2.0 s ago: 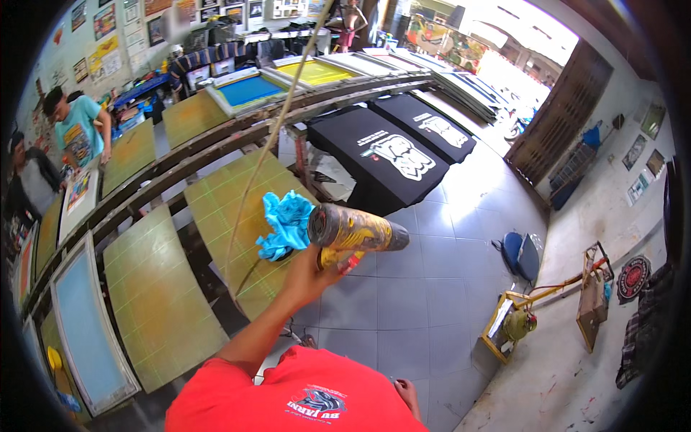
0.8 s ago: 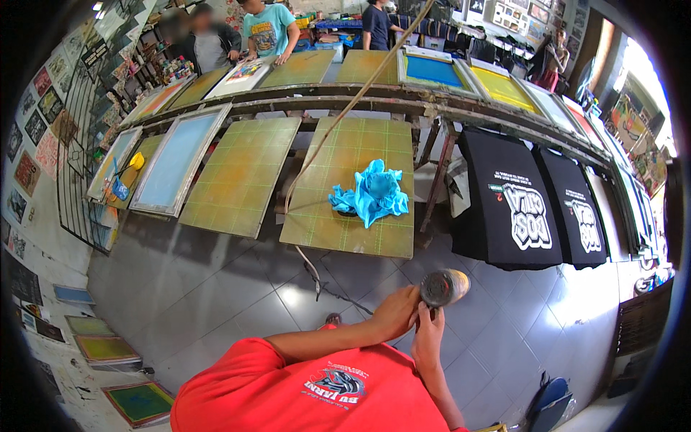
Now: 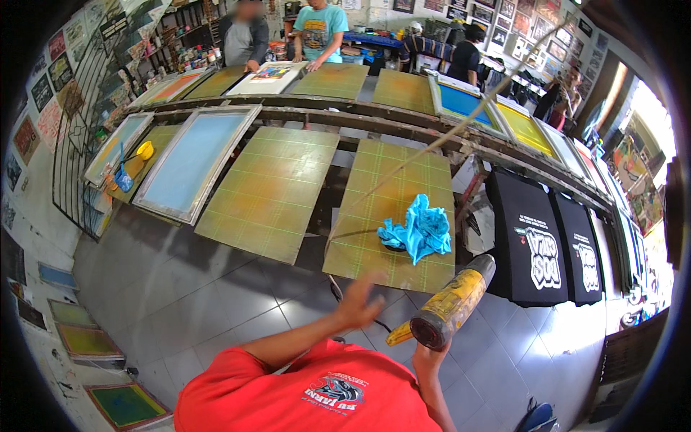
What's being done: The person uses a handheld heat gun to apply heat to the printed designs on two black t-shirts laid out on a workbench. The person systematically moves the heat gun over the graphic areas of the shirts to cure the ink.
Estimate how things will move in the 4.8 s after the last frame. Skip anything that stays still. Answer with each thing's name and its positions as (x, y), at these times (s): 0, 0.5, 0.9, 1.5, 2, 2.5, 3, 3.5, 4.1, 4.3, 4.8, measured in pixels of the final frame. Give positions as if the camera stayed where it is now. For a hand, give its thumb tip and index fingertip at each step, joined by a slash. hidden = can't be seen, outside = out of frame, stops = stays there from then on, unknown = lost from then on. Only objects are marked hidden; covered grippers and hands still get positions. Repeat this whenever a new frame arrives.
yellow heat gun: (448, 308) (448, 306) (478, 311) (485, 320) (488, 324) (496, 326) (496, 328) (477, 330) (469, 339) (470, 338) (486, 338)
beige power cord: (416, 157) (429, 159) (433, 166) (519, 279) (511, 261) (506, 218) (523, 264) (553, 273) (562, 237) (564, 239) (585, 259)
left hand: (380, 301)/(381, 273) (342, 226)/(336, 227) (333, 273)/(331, 277) (385, 333)/(381, 330) (383, 335)/(379, 332) (383, 333)/(377, 334) (404, 337)/(398, 338) (456, 329)/(449, 338) (460, 344)/(458, 343) (461, 343)/(456, 346) (483, 341)/(478, 345)
right hand: (418, 332)/(435, 319) (420, 325)/(430, 313) (461, 331)/(464, 318) (474, 335)/(472, 322) (480, 341)/(478, 332) (492, 339)/(485, 330) (479, 345)/(485, 337) (462, 356)/(472, 348) (455, 370)/(472, 355) (456, 370)/(478, 355) (472, 365)/(494, 348)

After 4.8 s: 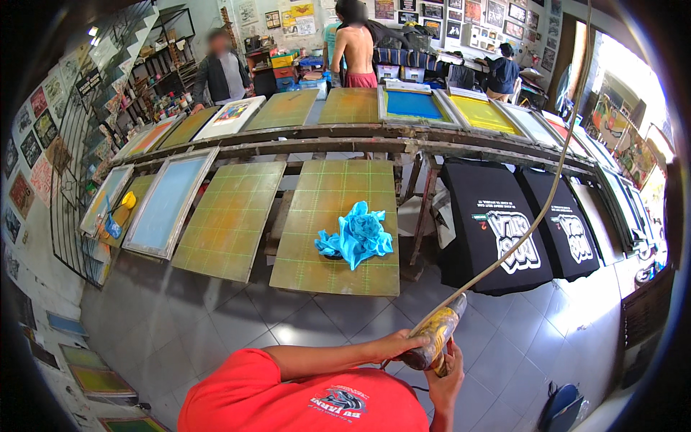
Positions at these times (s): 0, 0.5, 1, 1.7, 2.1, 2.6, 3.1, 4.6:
yellow heat gun: (437, 335) (453, 335) (484, 305) (538, 224) (535, 213) (533, 208) (530, 207) (517, 195)
beige power cord: (531, 229) (525, 210) (502, 214) (473, 162) (449, 152) (439, 145) (456, 149) (426, 184)
left hand: (429, 339)/(432, 343) (447, 342)/(448, 340) (449, 296)/(453, 297) (434, 234)/(440, 234) (444, 250)/(448, 247) (444, 256)/(447, 253) (435, 250)/(440, 247) (434, 248)/(436, 247)
right hand: (424, 365)/(451, 345) (441, 373)/(457, 357) (478, 335)/(486, 325) (545, 236)/(537, 234) (542, 228)/(534, 227) (540, 220)/(532, 221) (537, 219)/(530, 221) (526, 204)/(519, 209)

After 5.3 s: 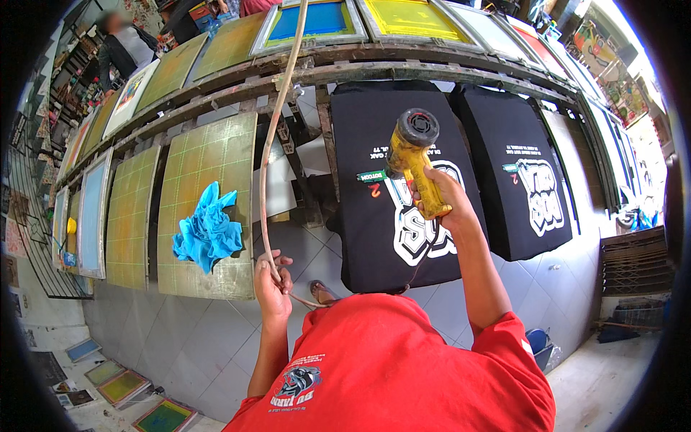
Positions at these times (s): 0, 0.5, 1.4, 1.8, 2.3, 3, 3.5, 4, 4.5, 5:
yellow heat gun: (415, 156) (412, 155) (416, 168) (418, 177) (419, 188) (430, 206) (427, 209) (438, 208) (431, 222) (428, 241)
beige power cord: (265, 162) (269, 164) (259, 163) (268, 165) (272, 129) (270, 158) (270, 174) (273, 172) (277, 175) (280, 172)
left hand: (262, 262)/(276, 254) (263, 262)/(277, 255) (265, 262)/(279, 254) (265, 263)/(279, 255) (265, 260)/(277, 251) (266, 259)/(280, 250) (267, 260)/(281, 252) (268, 255)/(283, 247) (271, 252)/(286, 246) (275, 251)/(291, 245)

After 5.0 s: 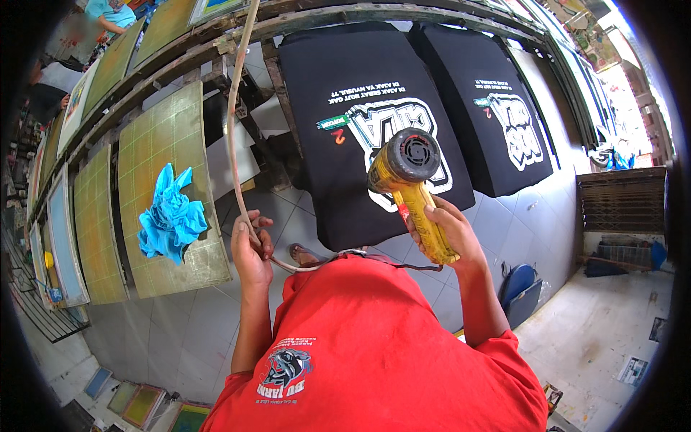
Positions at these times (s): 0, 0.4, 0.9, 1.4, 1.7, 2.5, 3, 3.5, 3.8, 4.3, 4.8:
yellow heat gun: (408, 184) (416, 198) (435, 207) (434, 188) (436, 154) (375, 94) (385, 88) (389, 85) (394, 86) (407, 80) (420, 85)
beige power cord: (230, 135) (234, 131) (238, 128) (235, 134) (226, 140) (204, 152) (204, 153) (206, 145) stops
left hand: (240, 224)/(256, 213) (244, 222)/(259, 213) (249, 221)/(265, 212) (247, 229)/(262, 219) (239, 240)/(254, 227) (234, 257)/(244, 243) (232, 257)/(243, 243) (234, 252)/(244, 238) (235, 252)/(246, 239) (238, 250)/(251, 236) (244, 255)/(256, 240)
right hand: (427, 207)/(412, 204) (434, 223)/(416, 210) (451, 234)/(434, 222) (452, 210)/(434, 205) (451, 177)/(436, 175) (391, 106)/(380, 115) (403, 98)/(391, 109) (407, 97)/(395, 107) (414, 94)/(403, 104) (422, 92)/(410, 103) (439, 94)/(426, 105)

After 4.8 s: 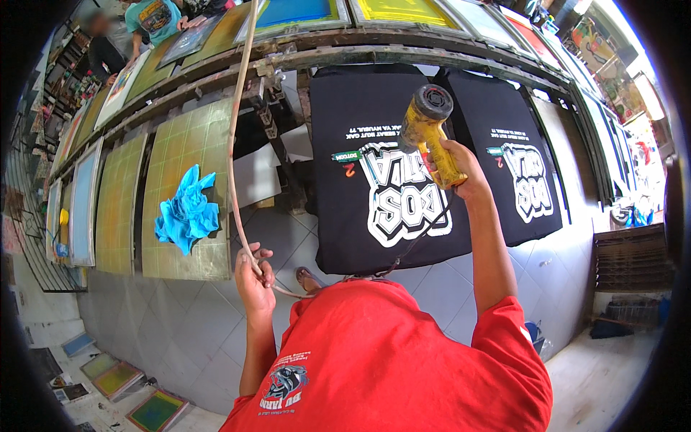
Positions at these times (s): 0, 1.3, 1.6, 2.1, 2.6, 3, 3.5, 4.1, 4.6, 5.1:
yellow heat gun: (428, 129) (452, 138) (461, 140) (463, 145) (466, 160) (466, 171) (469, 174) (477, 202) (491, 216) (481, 232)
beige power cord: (231, 151) (244, 152) (244, 148) (249, 142) (245, 95) (250, 96) (249, 118) (252, 130) (266, 160) (267, 185)
left hand: (243, 256)/(256, 246) (267, 268)/(279, 258) (271, 265)/(283, 256) (275, 265)/(287, 256) (271, 253)/(284, 244) (264, 244)/(279, 237) (262, 238)/(277, 233) (269, 235)/(285, 231) (292, 245)/(305, 240) (306, 270)/(317, 262)
right hand: (443, 139)/(431, 149) (466, 149)/(455, 156) (473, 152)/(462, 158) (476, 157)/(464, 163) (471, 173)/(459, 178) (474, 184)/(463, 188) (479, 189)/(467, 192) (488, 219)/(475, 217) (503, 238)/(488, 233) (499, 248)/(483, 245)

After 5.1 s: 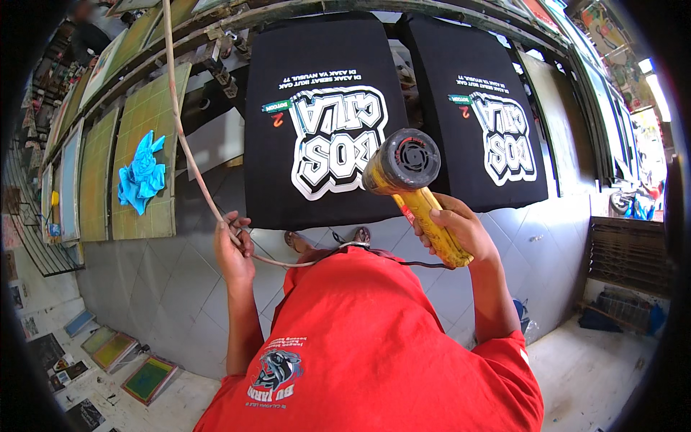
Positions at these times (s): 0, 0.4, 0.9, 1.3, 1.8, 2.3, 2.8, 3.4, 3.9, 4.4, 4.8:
yellow heat gun: (410, 186) (402, 171) (374, 180) (341, 189) (322, 152) (321, 120) (321, 140) (349, 137) (352, 138) (350, 133) (358, 134)
beige power cord: (182, 140) (183, 152) (182, 168) (182, 173) (180, 174) (179, 174) (179, 176) (187, 174) stops
left hand: (220, 223)/(235, 214) (220, 231)/(234, 222) (217, 239)/(229, 228) (214, 240)/(225, 229) (209, 239)/(221, 229) (207, 239)/(219, 230) (208, 240)/(221, 230) (218, 241)/(230, 230) (226, 246)/(237, 236) stops
right hand: (433, 208)/(416, 203) (425, 195)/(408, 193) (398, 200)/(384, 199) (366, 207)/(352, 208) (343, 173)/(337, 180) (347, 136)/(340, 145) (348, 149)/(343, 161) (372, 151)/(365, 159) (381, 145)/(373, 155) (378, 141)/(370, 151) (388, 142)/(378, 152)

